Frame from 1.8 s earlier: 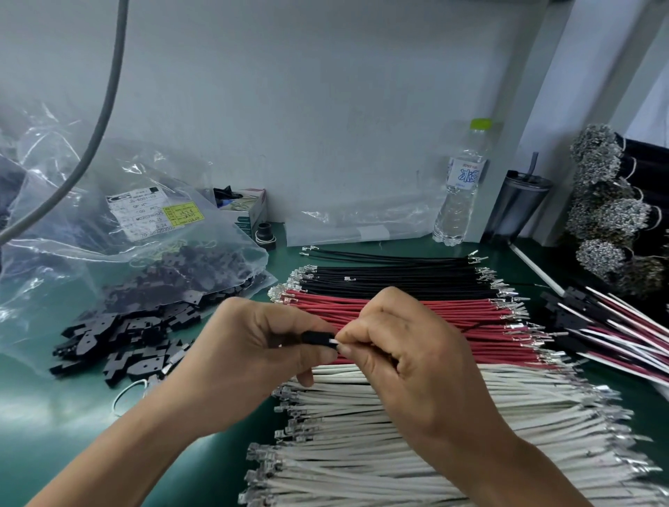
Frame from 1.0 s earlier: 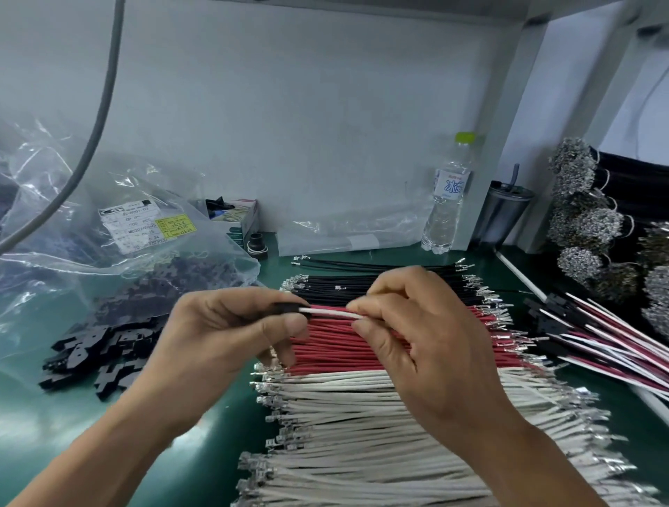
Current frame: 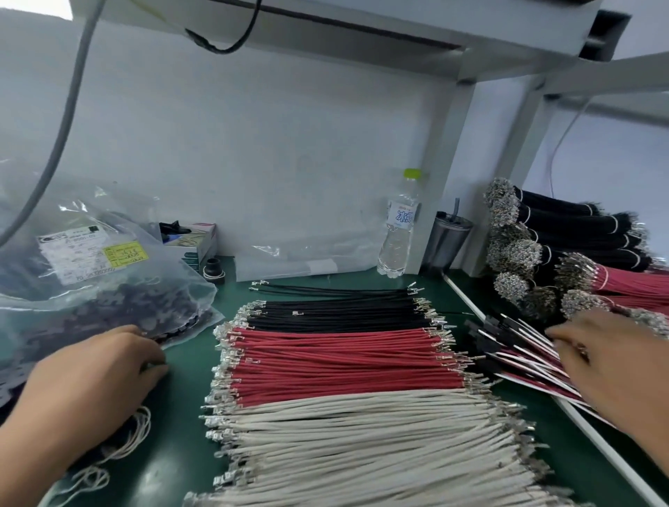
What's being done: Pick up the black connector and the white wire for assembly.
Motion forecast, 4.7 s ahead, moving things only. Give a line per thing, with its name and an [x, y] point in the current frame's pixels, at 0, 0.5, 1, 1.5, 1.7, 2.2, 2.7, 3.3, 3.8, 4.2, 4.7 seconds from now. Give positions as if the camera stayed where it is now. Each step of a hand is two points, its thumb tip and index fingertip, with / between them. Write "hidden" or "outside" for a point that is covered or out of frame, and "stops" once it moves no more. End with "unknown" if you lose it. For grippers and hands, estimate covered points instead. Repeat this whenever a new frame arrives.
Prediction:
black plastic connector: hidden hidden [166, 339] [166, 338] [219, 342] [253, 359] [249, 361] [256, 367] [259, 367] [253, 362] [214, 333]
black wire: hidden hidden [292, 317] [297, 243] [308, 313] [309, 345] [297, 354] [300, 360] [291, 362] [282, 357] [354, 338]
left hand: [159, 386]/[158, 378] [186, 373]/[180, 369] [194, 343]/[178, 347] [217, 330]/[217, 325] [241, 362]/[243, 326] [267, 366]/[284, 333] [268, 374]/[271, 351] [277, 379]/[281, 360] [276, 378]/[281, 360] [270, 373]/[273, 352] [233, 337]/[230, 322]
right hand: [565, 338]/[546, 341] [310, 304]/[298, 293] [310, 305]/[305, 301] [334, 246]/[313, 235] [329, 311]/[327, 304] [327, 344]/[314, 340] [316, 349]/[307, 350] [313, 354]/[308, 355] [302, 355]/[299, 359] [291, 349]/[295, 351] [276, 378]/[273, 384]

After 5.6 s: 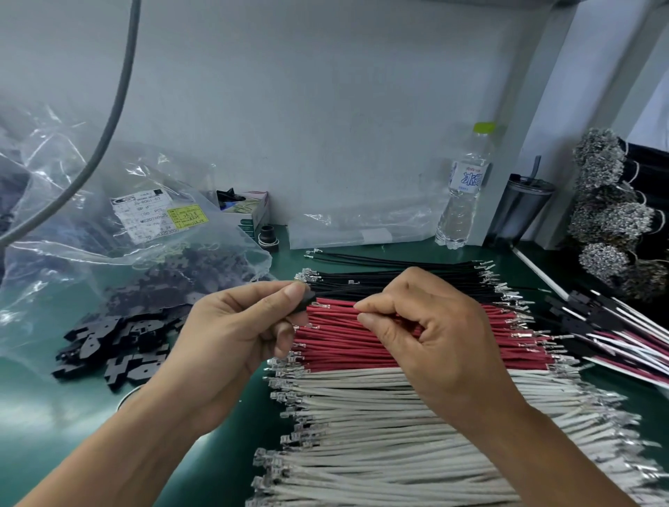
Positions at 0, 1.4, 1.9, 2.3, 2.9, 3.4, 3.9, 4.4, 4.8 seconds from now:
black plastic connector: [304, 299] [306, 309] [314, 326] [310, 325] [322, 323] [323, 323] [311, 315] stops
black wire: [361, 296] [358, 301] [353, 310] [349, 318] [354, 330] [364, 327] [417, 326] [365, 324] hidden
red wire: [343, 305] [352, 310] [358, 330] [348, 324] [355, 326] [366, 323] [416, 319] [364, 320] [361, 320]
left hand: [297, 298]/[308, 297] [302, 299]/[319, 304] [313, 318]/[322, 326] [327, 328]/[322, 332] [336, 347]/[337, 325] [335, 336]/[336, 332] [319, 327]/[328, 311] [323, 334]/[331, 313] [327, 332]/[330, 314]
right hand: [364, 311]/[358, 309] [374, 315]/[367, 323] [380, 322]/[377, 332] [373, 319]/[369, 324] [366, 322]/[370, 330] [376, 320]/[381, 315] [330, 454]/[325, 437] [387, 333]/[380, 344] [386, 334]/[382, 335]

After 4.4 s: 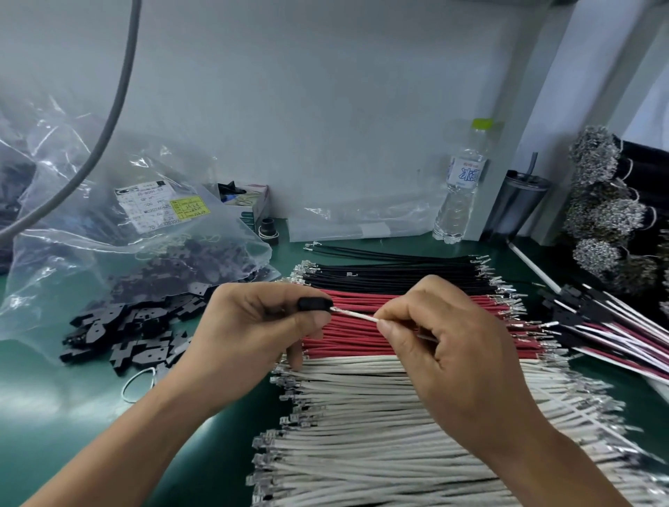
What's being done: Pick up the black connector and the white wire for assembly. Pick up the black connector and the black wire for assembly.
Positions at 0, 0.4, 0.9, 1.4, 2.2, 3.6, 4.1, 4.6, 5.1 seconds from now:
black plastic connector: [314, 304] [314, 304] [314, 313] [316, 323] [325, 334] hidden hidden hidden hidden
red wire: [361, 307] [357, 308] [355, 318] [355, 331] [350, 340] hidden hidden hidden hidden
white wire: [361, 316] [360, 317] [356, 323] [356, 326] [349, 335] hidden hidden hidden hidden
black plastic connector: hidden hidden hidden hidden hidden hidden [209, 272] [233, 269] [266, 275]
left hand: [321, 320]/[329, 301] [325, 318]/[328, 302] [326, 332]/[332, 320] [331, 340]/[332, 333] [342, 349]/[345, 347] unknown
right hand: [382, 320]/[376, 331] [381, 320]/[377, 322] [372, 328]/[370, 330] [376, 319]/[372, 323] [359, 328]/[365, 339] unknown

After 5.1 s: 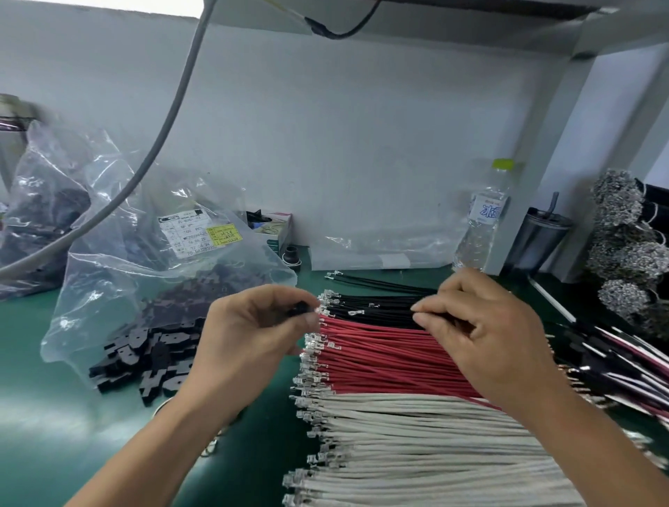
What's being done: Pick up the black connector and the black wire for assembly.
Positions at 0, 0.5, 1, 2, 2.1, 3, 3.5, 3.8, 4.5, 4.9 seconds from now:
black plastic connector: [299, 309] [358, 347] [352, 347] [354, 358] [353, 358] [312, 313] [328, 318] [344, 334] [347, 336] [353, 344]
black wire: [392, 312] [387, 342] [393, 344] [377, 356] [376, 357] [374, 329] [380, 325] [386, 333] hidden hidden
red wire: hidden hidden hidden hidden hidden [361, 340] [380, 335] [386, 344] [390, 344] [391, 350]
left hand: [317, 319]/[315, 302] [365, 367]/[360, 337] [362, 365]/[359, 340] [360, 374]/[358, 347] [362, 376]/[360, 349] [326, 321]/[319, 302] [321, 317]/[323, 311] [337, 327]/[344, 327] [340, 325]/[350, 329] [349, 339]/[355, 335]
right hand: [420, 314]/[414, 312] [409, 347]/[395, 339] [417, 346]/[404, 343] [386, 350]/[389, 359] [386, 351]/[387, 360] [396, 346]/[374, 344] [413, 343]/[395, 337] [404, 346]/[412, 351] [407, 345]/[409, 353] [405, 350]/[404, 357]

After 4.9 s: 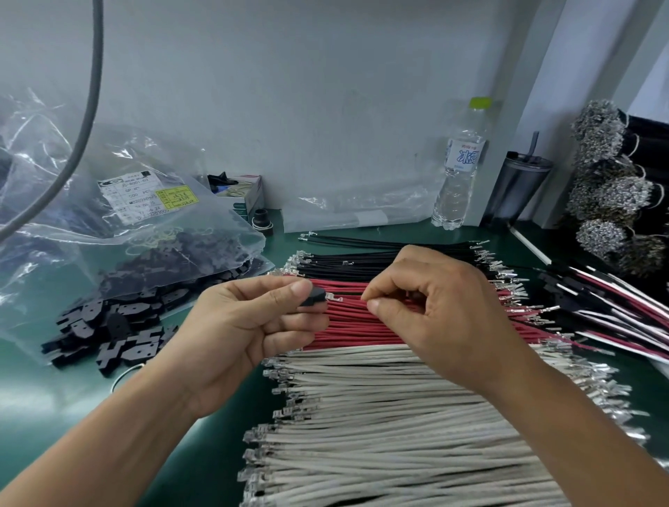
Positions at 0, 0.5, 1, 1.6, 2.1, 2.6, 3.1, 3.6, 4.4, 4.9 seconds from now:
black plastic connector: [313, 297] [309, 293] [312, 298] [316, 304] [324, 295] [317, 304] [297, 289] [293, 292] [309, 299] [311, 310]
black wire: hidden hidden hidden hidden hidden [344, 313] [403, 312] [395, 313] hidden hidden
red wire: [353, 300] [352, 302] [351, 304] [345, 311] [347, 299] [345, 307] [424, 308] [417, 307] [343, 303] [341, 312]
left hand: [305, 291]/[317, 289] [298, 279]/[318, 284] [303, 286]/[321, 289] [311, 287]/[322, 298] [336, 313]/[333, 281] [327, 311]/[328, 303] [309, 298]/[309, 289] [305, 301]/[304, 288] [320, 315]/[321, 297] [320, 327]/[323, 313]
right hand: [369, 300]/[366, 306] [361, 301]/[367, 312] [362, 304]/[366, 315] [349, 312]/[358, 322] [349, 296]/[353, 308] [353, 301]/[358, 311] [308, 371]/[304, 365] [310, 368]/[315, 375] [361, 316]/[352, 310] [357, 315]/[349, 316]

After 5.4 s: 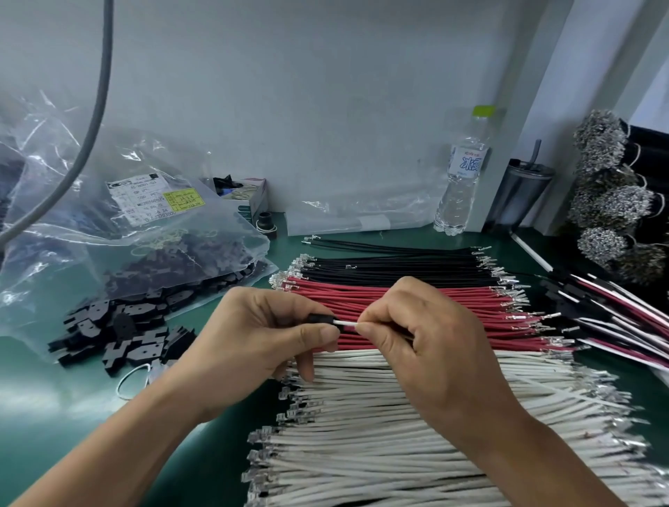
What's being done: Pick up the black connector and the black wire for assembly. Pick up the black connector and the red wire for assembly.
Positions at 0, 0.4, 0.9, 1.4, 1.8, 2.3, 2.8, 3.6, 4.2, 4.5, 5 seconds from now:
black plastic connector: [321, 320] [314, 301] [401, 168] [569, 281] [557, 270] stops
red wire: [349, 328] [346, 307] [462, 198] hidden hidden hidden hidden hidden hidden hidden hidden
white wire: [346, 324] [343, 303] [480, 199] [630, 296] hidden hidden hidden hidden hidden hidden hidden
black plastic connector: hidden hidden hidden hidden [244, 288] [259, 291] [303, 289] [315, 304] [316, 304] [321, 310] [310, 307]
black wire: hidden hidden hidden hidden hidden [361, 258] [351, 279] [347, 301] [345, 305] [340, 310] [332, 307]
left hand: [336, 327]/[333, 322] [320, 313]/[324, 304] [215, 342]/[196, 330] [206, 323]/[212, 309] [249, 299]/[260, 269] [267, 298]/[279, 288] [312, 306]/[309, 279] [322, 320]/[323, 293] [322, 321]/[322, 297] [328, 323]/[326, 298] [315, 322]/[315, 294]
right hand: [359, 319]/[364, 328] [362, 298]/[363, 298] [523, 215]/[506, 223] [666, 340]/[657, 346] [381, 260]/[369, 257] [379, 246]/[369, 249] [366, 275]/[360, 272] [361, 299]/[356, 294] [357, 300]/[347, 297] [346, 308]/[340, 304] [342, 301]/[340, 305]

